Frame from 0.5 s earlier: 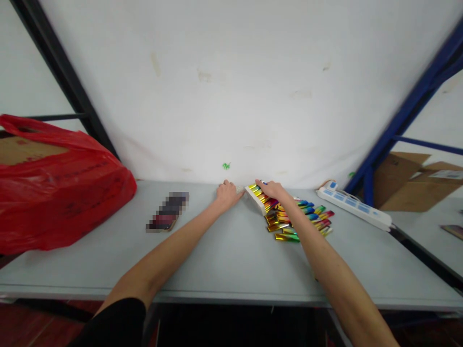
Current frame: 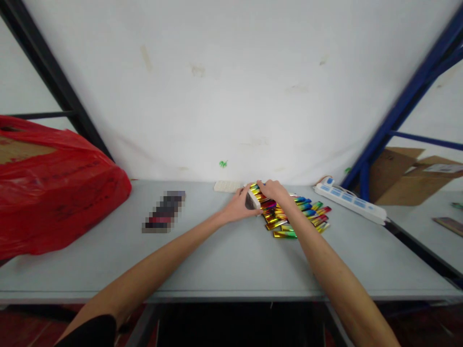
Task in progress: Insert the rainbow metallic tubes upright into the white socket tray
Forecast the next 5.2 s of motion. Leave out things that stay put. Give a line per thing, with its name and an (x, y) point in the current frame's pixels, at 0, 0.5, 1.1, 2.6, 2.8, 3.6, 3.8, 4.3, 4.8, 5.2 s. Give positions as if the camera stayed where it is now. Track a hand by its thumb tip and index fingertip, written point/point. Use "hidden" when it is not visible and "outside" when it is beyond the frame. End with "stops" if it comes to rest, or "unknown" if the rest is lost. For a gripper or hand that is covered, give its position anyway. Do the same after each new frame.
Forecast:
white socket tray section: (254, 200) (253, 195) (254, 197) (243, 200) (248, 199) (245, 199) (244, 201) (238, 199) (240, 203) (228, 202)
left hand: (263, 213)/(254, 183) (259, 213)/(251, 181) (259, 213)/(251, 182) (247, 213)/(250, 187) (251, 213)/(253, 186) (250, 213)/(249, 187) (249, 213)/(248, 188) (244, 210)/(243, 186) (239, 212)/(241, 192) (239, 212)/(233, 190)

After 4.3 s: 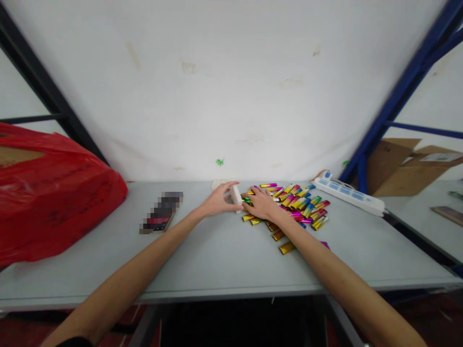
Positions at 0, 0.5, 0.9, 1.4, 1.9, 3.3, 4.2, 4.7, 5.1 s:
white socket tray section: (221, 183) (221, 183) (221, 183) (221, 183) (220, 185) (226, 199) stops
white socket tray section: (237, 197) (238, 201) (226, 200) (216, 204) (222, 209) (230, 212) (229, 217) (235, 214) (235, 215)
red and gold metallic tube: hidden hidden hidden hidden hidden hidden (299, 218) (276, 179) (245, 180)
left hand: (243, 208)/(241, 184) (238, 210)/(239, 190) (238, 210)/(231, 189) (219, 218)/(212, 205) (214, 219)/(216, 213) (224, 223)/(225, 204) (221, 229)/(223, 209) (228, 225)/(230, 206) (228, 225)/(231, 207)
right hand: (242, 202)/(242, 196) (245, 201)/(243, 197) (246, 200)/(245, 196) (237, 190)/(236, 187) (230, 190)/(229, 189) (318, 251)/(318, 245) (301, 221)/(297, 218) (272, 179)/(272, 185) (240, 175)/(243, 185)

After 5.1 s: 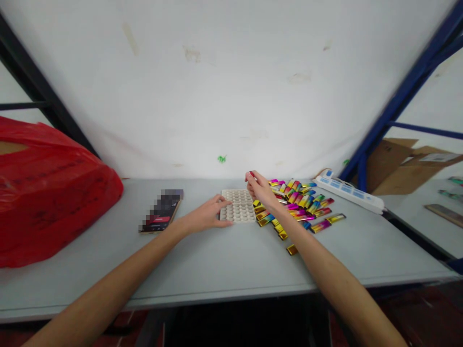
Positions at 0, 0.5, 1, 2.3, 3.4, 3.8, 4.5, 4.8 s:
red and gold metallic tube: (251, 177) (254, 191) (242, 190) (223, 188) stops
left hand: (232, 224)/(234, 205) (231, 225)/(234, 206) (230, 229)/(234, 208) (230, 228)/(233, 210) (184, 189)/(184, 186) (177, 191)/(181, 191) (184, 187)/(190, 187) (204, 199)/(210, 197)
right hand: (246, 173)/(247, 183) (246, 188)/(255, 199) (239, 189)/(239, 195) (233, 189)/(233, 185) (267, 187)/(264, 185) (259, 185)/(252, 185) (254, 193)/(251, 194) (253, 192)/(252, 193)

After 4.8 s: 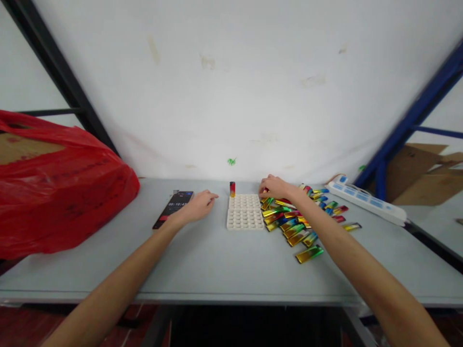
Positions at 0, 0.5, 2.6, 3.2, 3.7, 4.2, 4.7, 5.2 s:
red and gold metallic tube: hidden hidden hidden hidden hidden hidden (306, 203) (295, 186)
left hand: (213, 199)/(219, 198) (217, 211)/(225, 206) (236, 232)/(238, 209) stops
right hand: (261, 195)/(261, 195) (261, 190)/(259, 189) (267, 190)/(265, 189) (300, 186)/(298, 183) (304, 198)/(298, 198) (301, 192)/(304, 193) (302, 202)/(306, 197) (298, 171)/(296, 180)

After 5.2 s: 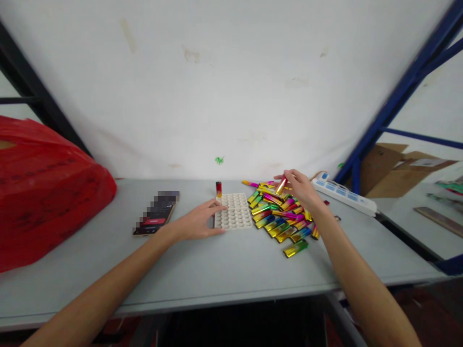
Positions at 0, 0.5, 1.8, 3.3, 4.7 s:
red and gold metallic tube: (282, 184) (241, 194) (237, 200) (219, 193) (219, 193)
right hand: (284, 170)/(283, 179) (231, 191)/(235, 201) (230, 193)/(236, 201) (295, 207)/(294, 207) (289, 200)/(285, 198)

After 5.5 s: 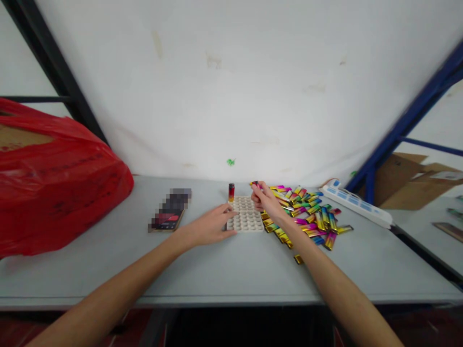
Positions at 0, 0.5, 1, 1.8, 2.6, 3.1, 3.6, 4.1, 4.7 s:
red and gold metallic tube: (258, 190) (257, 199) (253, 197) (233, 197) stops
red and gold metallic tube: hidden hidden hidden hidden hidden hidden (295, 194) (292, 194) (259, 191)
right hand: (252, 184)/(254, 191) (255, 187)/(257, 206) (251, 188)/(245, 199) (231, 196)/(234, 196) (295, 187)/(293, 187) (302, 197)/(296, 198) (288, 197)/(293, 197) (289, 193)/(293, 187) (258, 181)/(255, 184)

